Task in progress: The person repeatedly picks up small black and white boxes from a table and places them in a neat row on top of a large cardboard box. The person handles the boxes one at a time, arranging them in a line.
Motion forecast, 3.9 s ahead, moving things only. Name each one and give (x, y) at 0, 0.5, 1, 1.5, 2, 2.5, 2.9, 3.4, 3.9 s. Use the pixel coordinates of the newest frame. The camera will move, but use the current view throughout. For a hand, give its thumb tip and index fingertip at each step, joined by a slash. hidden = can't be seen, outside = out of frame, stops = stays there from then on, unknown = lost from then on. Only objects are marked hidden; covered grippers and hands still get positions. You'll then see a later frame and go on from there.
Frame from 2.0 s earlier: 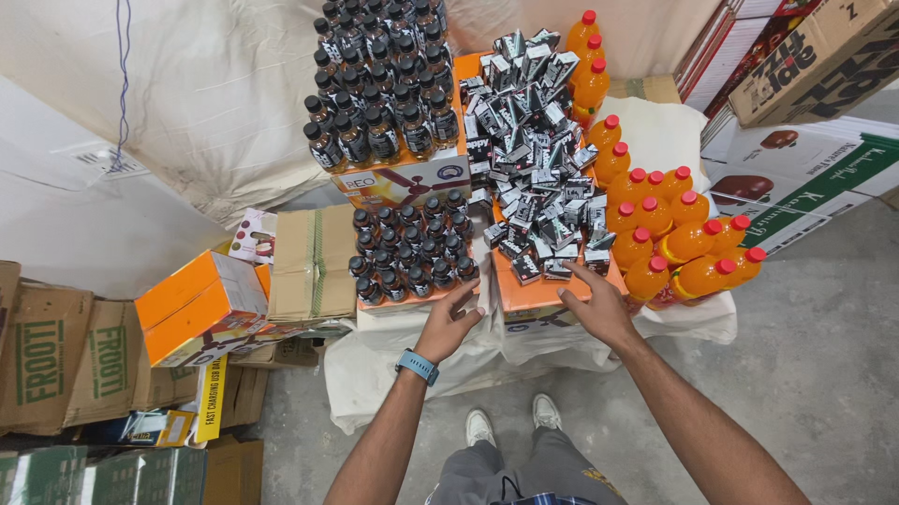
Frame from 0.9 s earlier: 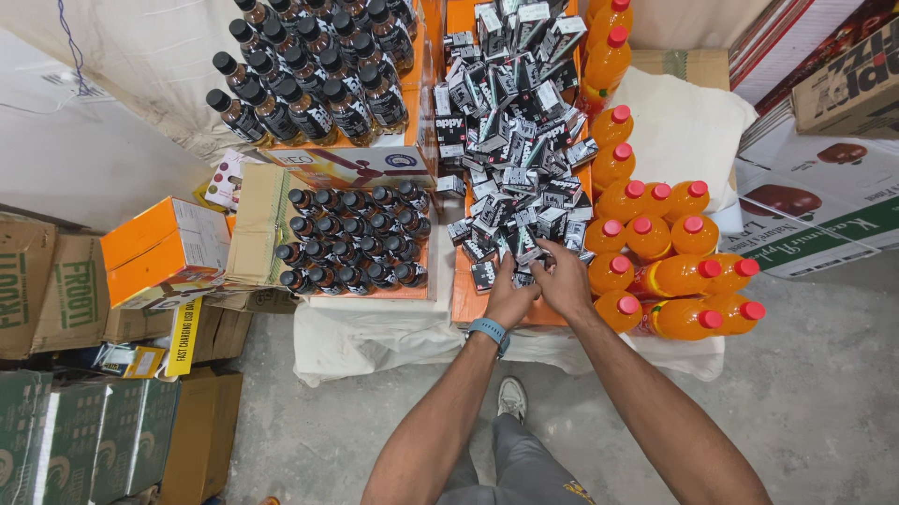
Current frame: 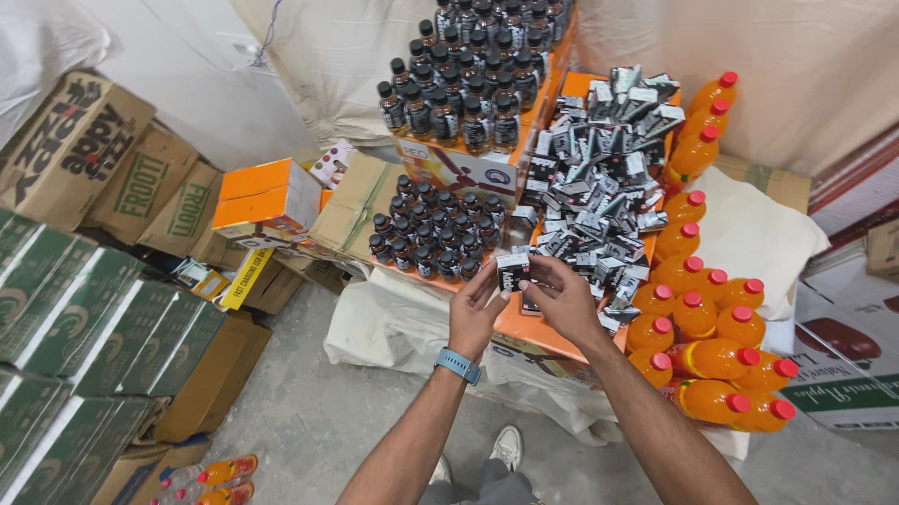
small black and white Appy carton: (513, 271) (326, 366) outside outside outside outside outside outside hidden
left hand: (509, 296)/(494, 260) (330, 374)/(315, 353) outside outside outside outside outside outside outside
right hand: (522, 286)/(531, 258) (350, 365)/(345, 333) outside outside outside outside outside outside outside

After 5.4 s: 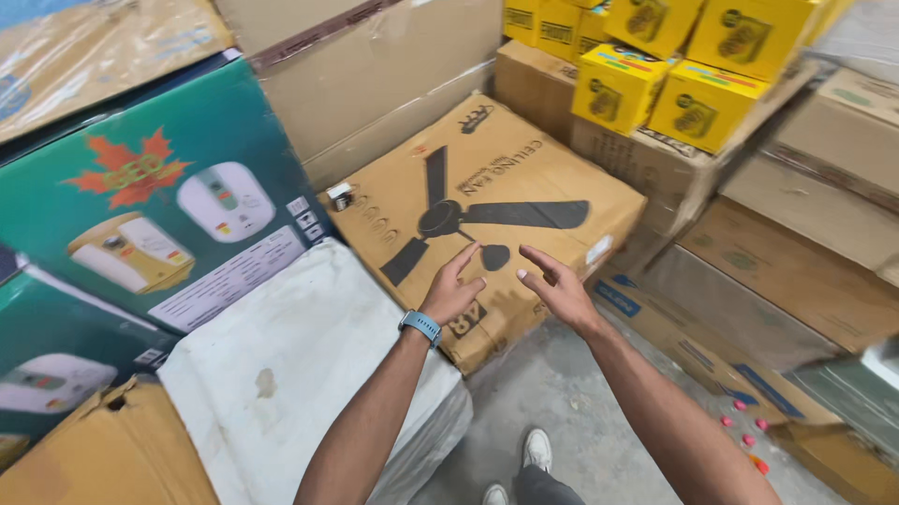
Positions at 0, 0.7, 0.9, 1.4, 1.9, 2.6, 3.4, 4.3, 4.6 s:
left hand: (484, 282)/(480, 239) outside outside unknown
right hand: (519, 274)/(521, 244) outside outside unknown

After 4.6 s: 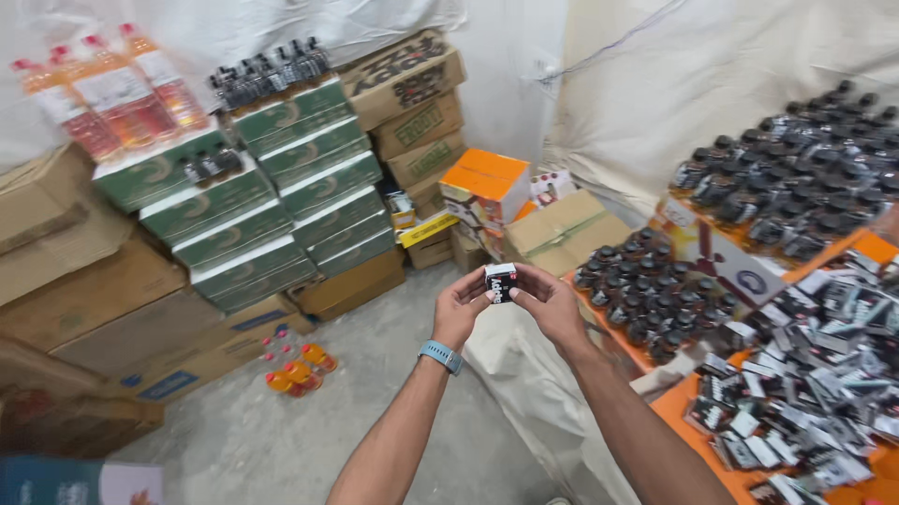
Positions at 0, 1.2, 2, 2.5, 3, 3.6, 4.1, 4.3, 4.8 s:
small black and white Appy carton: (500, 282) outside outside outside outside outside outside stops
left hand: (496, 297)/(483, 267) outside outside outside outside outside outside outside outside
right hand: (505, 294)/(511, 263) outside outside outside outside outside outside outside outside

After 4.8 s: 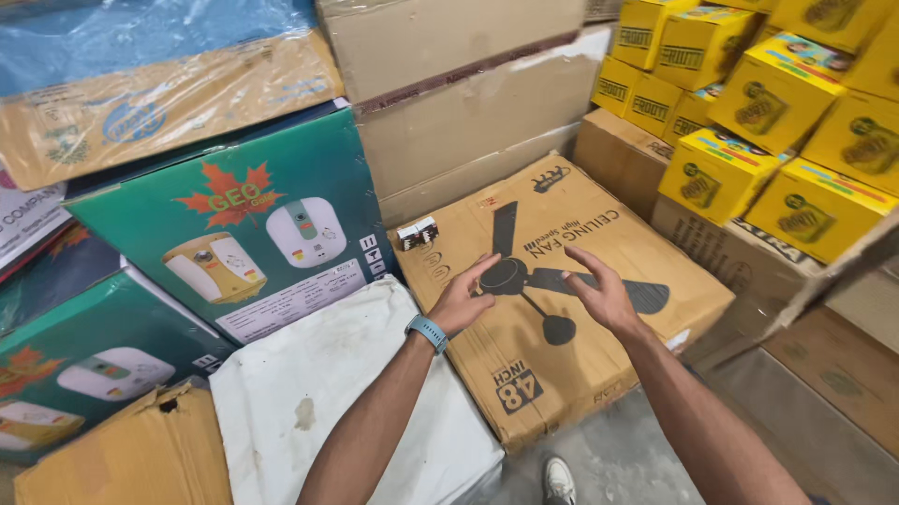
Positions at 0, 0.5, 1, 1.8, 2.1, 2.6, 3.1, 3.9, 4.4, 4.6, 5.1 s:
left hand: (491, 303)/(501, 255) (691, 389)/(715, 349) outside unknown
right hand: (564, 277)/(566, 248) (856, 453)/(876, 418) outside unknown

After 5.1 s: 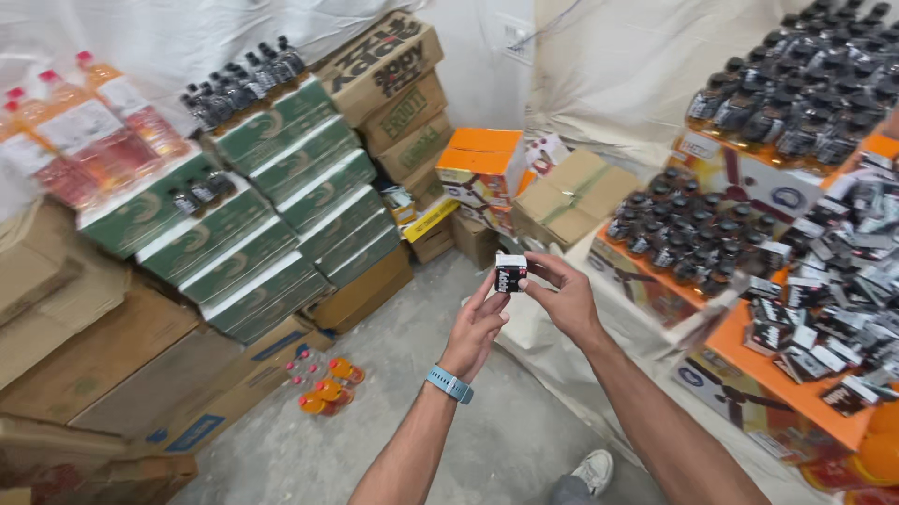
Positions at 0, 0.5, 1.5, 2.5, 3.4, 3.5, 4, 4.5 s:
small black and white Appy carton: (510, 272) (220, 380) outside outside outside stops
left hand: (508, 319)/(495, 271) (237, 426)/(207, 387) outside outside outside outside outside outside
right hand: (521, 284)/(527, 254) (249, 377)/(235, 348) outside outside outside outside outside outside

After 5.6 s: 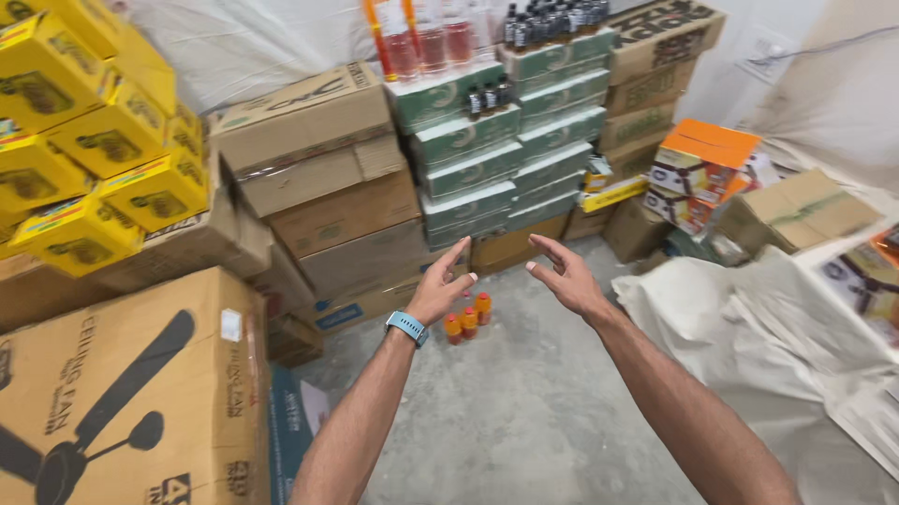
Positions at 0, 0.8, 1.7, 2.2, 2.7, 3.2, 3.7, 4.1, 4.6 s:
small black and white Appy carton: hidden outside outside outside outside outside outside (730, 264) (502, 300)
left hand: (473, 280)/(470, 239) outside outside outside outside outside outside (763, 304)/(724, 266) (545, 336)/(500, 312)
right hand: (528, 268)/(530, 235) outside outside outside outside outside outside (754, 274)/(750, 250) (517, 301)/(505, 282)

